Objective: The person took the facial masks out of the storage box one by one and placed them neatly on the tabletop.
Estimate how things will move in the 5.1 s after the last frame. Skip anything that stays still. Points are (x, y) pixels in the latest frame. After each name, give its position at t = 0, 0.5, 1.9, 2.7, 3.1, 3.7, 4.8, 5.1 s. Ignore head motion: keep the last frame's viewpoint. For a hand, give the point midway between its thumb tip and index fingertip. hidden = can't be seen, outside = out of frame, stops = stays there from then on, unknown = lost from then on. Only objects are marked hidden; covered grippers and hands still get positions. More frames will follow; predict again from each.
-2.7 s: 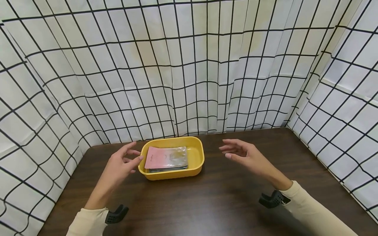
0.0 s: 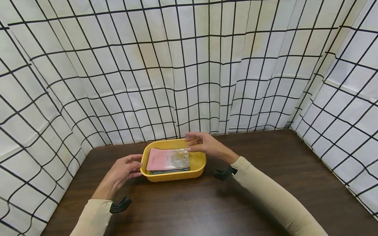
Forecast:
pink and silver facial mask packet: (169, 159) (169, 159) (169, 159) (166, 162) (166, 160) (165, 159) (180, 147) (187, 144)
right hand: (179, 142) (171, 143) (168, 147) (172, 149) (170, 154) (168, 151) (184, 137) (192, 134)

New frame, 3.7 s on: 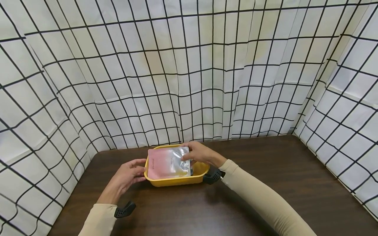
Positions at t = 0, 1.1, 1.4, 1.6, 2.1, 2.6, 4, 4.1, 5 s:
pink and silver facial mask packet: (169, 163) (184, 151) (191, 148) (196, 146) (204, 144) (213, 144) (228, 155) (227, 155) (225, 161)
right hand: (172, 155) (188, 141) (195, 139) (200, 138) (209, 136) (218, 136) (231, 147) (231, 147) (233, 144)

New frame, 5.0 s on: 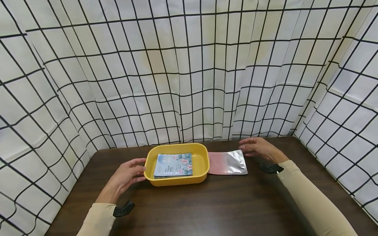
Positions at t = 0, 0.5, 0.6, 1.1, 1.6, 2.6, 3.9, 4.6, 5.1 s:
right hand: (233, 144) (232, 142) (231, 142) (228, 140) (210, 137) (177, 145) (171, 153) (172, 153) (171, 157)

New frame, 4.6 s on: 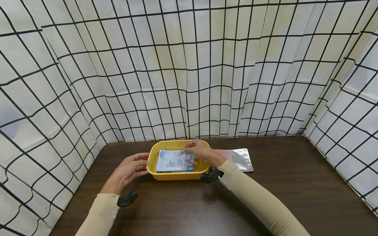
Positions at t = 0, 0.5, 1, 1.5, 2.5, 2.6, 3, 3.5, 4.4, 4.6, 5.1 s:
blue floral facial mask packet: (175, 161) (175, 160) (173, 161) (172, 160) (174, 156) (176, 155) (183, 150) (195, 148) (228, 147) (235, 148) (249, 149)
right hand: (178, 149) (177, 153) (177, 151) (175, 154) (176, 152) (178, 150) (186, 145) (198, 143) (231, 143) (237, 144) (250, 145)

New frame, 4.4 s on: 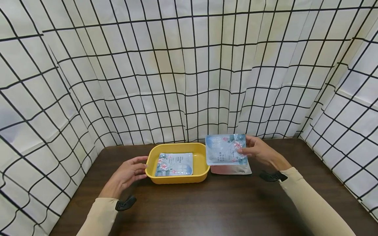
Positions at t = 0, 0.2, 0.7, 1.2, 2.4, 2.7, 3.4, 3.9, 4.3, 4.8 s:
blue floral facial mask packet: (226, 149) (233, 150) (245, 152) (258, 156) (269, 159) stops
right hand: (229, 146) (236, 146) (248, 147) (260, 149) (275, 151) (275, 152) (273, 152) (272, 151) (272, 147) (255, 143)

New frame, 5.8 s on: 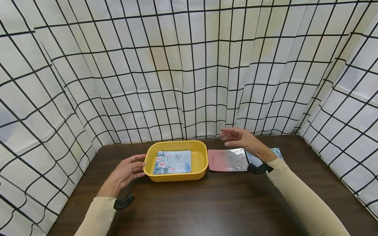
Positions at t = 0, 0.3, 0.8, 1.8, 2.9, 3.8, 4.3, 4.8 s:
right hand: (216, 138) (205, 140) (191, 145) (175, 150) (171, 152) stops

